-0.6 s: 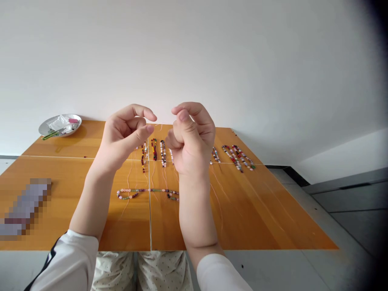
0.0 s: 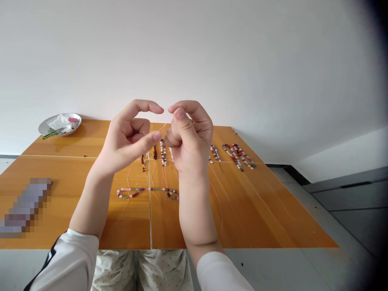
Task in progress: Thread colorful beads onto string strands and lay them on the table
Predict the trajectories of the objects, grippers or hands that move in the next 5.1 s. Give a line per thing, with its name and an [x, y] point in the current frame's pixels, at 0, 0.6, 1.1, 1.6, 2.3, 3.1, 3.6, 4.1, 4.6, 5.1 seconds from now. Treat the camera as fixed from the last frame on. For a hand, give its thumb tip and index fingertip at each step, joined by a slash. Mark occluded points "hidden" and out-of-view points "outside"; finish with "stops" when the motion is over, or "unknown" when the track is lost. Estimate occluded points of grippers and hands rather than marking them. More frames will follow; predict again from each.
left hand: [164, 133]/[161, 117] [157, 130]/[158, 124] [160, 134]/[163, 135] [168, 140]/[159, 136] [161, 134]/[155, 106] [158, 132]/[156, 119] [160, 134]/[168, 128] [160, 134]/[168, 131] [162, 138]/[159, 133] [157, 125]/[156, 126]
right hand: [173, 106]/[168, 116] [171, 107]/[166, 119] [168, 108]/[162, 118] [167, 109]/[162, 120] [172, 106]/[166, 116] [174, 109]/[169, 118] [166, 109]/[159, 120] [162, 110]/[156, 119] stops

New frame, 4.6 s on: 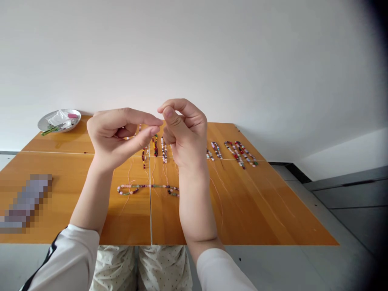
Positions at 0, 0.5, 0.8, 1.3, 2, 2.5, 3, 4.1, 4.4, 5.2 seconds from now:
thin pink string: [161, 124] [158, 116] [155, 110] [155, 109] [157, 114] [157, 113] [152, 112] [160, 116] [161, 117] [158, 113]
left hand: [164, 133]/[160, 127] [158, 118]/[157, 119] [156, 107]/[152, 107] [156, 108]/[152, 107] [166, 118]/[161, 115] [162, 115]/[156, 118] [156, 107]/[150, 112] [166, 116]/[160, 117] [165, 114]/[159, 117] [161, 114]/[157, 113]
right hand: [162, 103]/[157, 113] [160, 104]/[157, 112] [157, 104]/[153, 113] [156, 105]/[152, 110] [157, 106]/[153, 109] [159, 105]/[150, 108] [176, 98]/[162, 102] [157, 107]/[157, 115] [162, 105]/[160, 119] [156, 105]/[159, 120]

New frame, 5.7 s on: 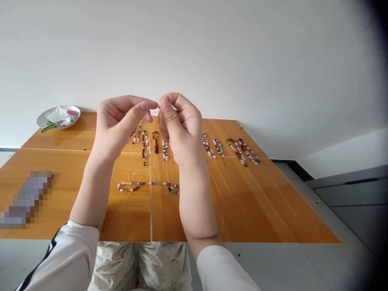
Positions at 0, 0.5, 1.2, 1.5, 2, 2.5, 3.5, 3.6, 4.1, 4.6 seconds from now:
left hand: [153, 101]/[158, 106] [160, 109]/[156, 117] [153, 99]/[154, 111] [160, 109]/[157, 118] [162, 113]/[158, 118] [163, 115]/[161, 116] [156, 106]/[152, 113] [155, 105]/[151, 113] [150, 98]/[143, 112] [137, 94]/[128, 107]
right hand: [161, 96]/[159, 113] [160, 99]/[160, 114] [164, 95]/[161, 115] [160, 101]/[163, 116] [158, 104]/[163, 119] [161, 97]/[163, 113] [158, 98]/[151, 103] [160, 99]/[152, 102] [161, 96]/[154, 104] [162, 95]/[156, 104]

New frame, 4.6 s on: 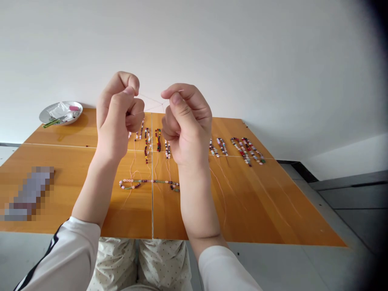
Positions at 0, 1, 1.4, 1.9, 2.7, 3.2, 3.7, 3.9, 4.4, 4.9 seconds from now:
thin pink string: [156, 103] [159, 101] [160, 97] [158, 100] [161, 103] [159, 103] [162, 105] [163, 104] [167, 109] [166, 107]
left hand: [142, 88]/[132, 101] [153, 88]/[150, 102] [152, 84]/[144, 100] [160, 86]/[151, 85] [161, 106]/[159, 97] [158, 101]/[159, 98] [162, 101]/[161, 103] [163, 100]/[162, 106] [169, 106]/[164, 107] [169, 106]/[164, 102]
right hand: [170, 89]/[163, 99] [169, 93]/[165, 95] [173, 89]/[161, 91] [165, 95]/[157, 97] [163, 100]/[152, 106] [163, 105]/[151, 103] [167, 99]/[163, 107] [173, 96]/[165, 105] [167, 100]/[161, 108] [162, 107]/[162, 116]

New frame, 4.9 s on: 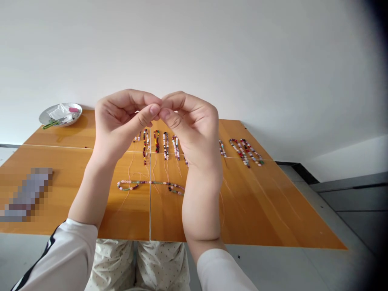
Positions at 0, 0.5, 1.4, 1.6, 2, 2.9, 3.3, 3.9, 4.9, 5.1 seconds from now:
thin pink string: [160, 109] [160, 102] [159, 109] [158, 109] [161, 109] [157, 101] [156, 103] [154, 104] [145, 109] [143, 106]
left hand: [163, 108]/[158, 104] [156, 98]/[153, 93] [165, 113]/[162, 113] [166, 113]/[160, 113] [167, 109]/[161, 118] [139, 97]/[136, 108] [138, 99]/[136, 108] [133, 86]/[131, 97] [121, 74]/[121, 87] [118, 71]/[116, 84]
right hand: [156, 109]/[157, 117] [169, 93]/[166, 109] [159, 102]/[163, 110] [159, 103]/[164, 108] [165, 100]/[159, 97] [183, 86]/[176, 107] [177, 90]/[175, 107] [169, 92]/[168, 107] [152, 101]/[152, 115] [155, 102]/[154, 117]

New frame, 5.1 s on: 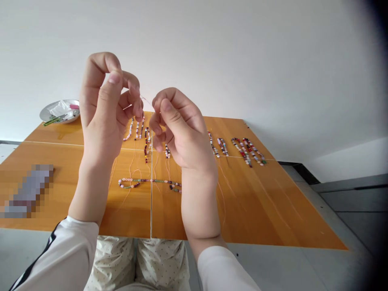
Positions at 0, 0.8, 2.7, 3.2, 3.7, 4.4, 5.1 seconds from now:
thin pink string: [147, 101] [152, 109] [143, 117] [142, 116] [142, 114] [154, 113] [159, 101]
left hand: [121, 63]/[118, 78] [148, 78]/[139, 97] [145, 82]/[139, 91] [143, 88]/[139, 92] [142, 94]/[137, 93] [151, 118]/[156, 108] [157, 99]/[161, 102]
right hand: [159, 98]/[158, 113] [164, 86]/[163, 107] [141, 118]/[139, 118] [135, 119]/[142, 120] unknown

